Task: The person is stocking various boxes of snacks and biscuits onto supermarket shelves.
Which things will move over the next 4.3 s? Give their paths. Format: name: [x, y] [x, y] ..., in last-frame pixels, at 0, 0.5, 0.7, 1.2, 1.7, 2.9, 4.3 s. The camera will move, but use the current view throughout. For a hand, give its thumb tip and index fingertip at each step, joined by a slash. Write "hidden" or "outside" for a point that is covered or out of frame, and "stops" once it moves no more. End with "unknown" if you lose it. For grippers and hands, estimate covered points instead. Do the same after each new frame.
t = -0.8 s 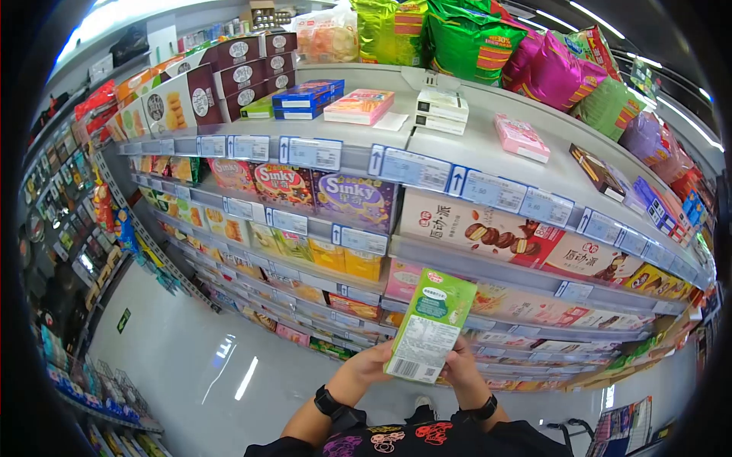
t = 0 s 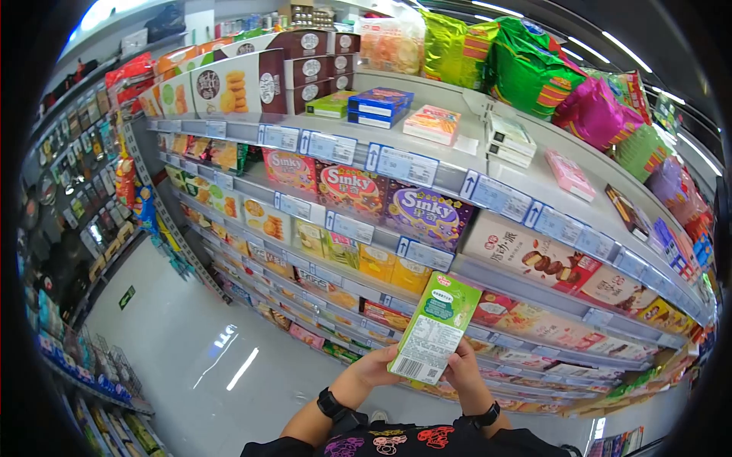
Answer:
green Pocky box: [436, 328] [424, 304] [378, 279] [327, 256] [314, 243] [476, 365] [529, 269]
left hand: [390, 347]/[429, 340] [374, 319]/[413, 319] [329, 291]/[378, 294] [297, 284]/[297, 236] [285, 285]/[280, 225] [427, 387]/[457, 380] [495, 292]/[511, 284]
right hand: [450, 354]/[435, 336] [429, 328]/[424, 312] [387, 306]/[384, 291] [304, 279]/[325, 257] [296, 259]/[308, 247] [438, 414]/[470, 389] [504, 335]/[549, 288]

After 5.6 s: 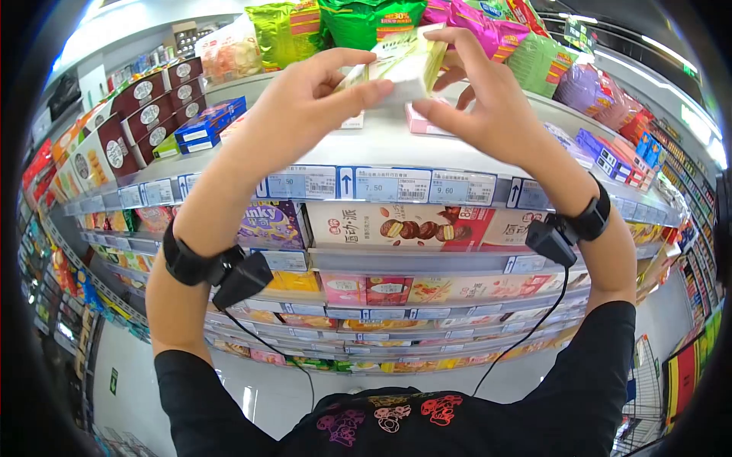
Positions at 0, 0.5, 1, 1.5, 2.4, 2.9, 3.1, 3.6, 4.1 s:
green Pocky box: [400, 66] [388, 73] [385, 73] [388, 83] [401, 114] stops
left hand: [379, 86]/[371, 66] [375, 51]/[360, 59] [370, 52]/[357, 63] [379, 64]/[366, 70] [381, 123]/[384, 109] [375, 121]/[383, 117] [375, 114]/[382, 115] [356, 112]/[358, 101] [358, 108]/[359, 91]
right hand: [411, 110]/[434, 40] [420, 52]/[408, 75] [416, 56]/[403, 77] [411, 75]/[403, 85] [411, 127]/[408, 108] [411, 131]/[400, 107] [409, 131]/[397, 111] [412, 125]/[394, 107] [409, 122]/[394, 108]

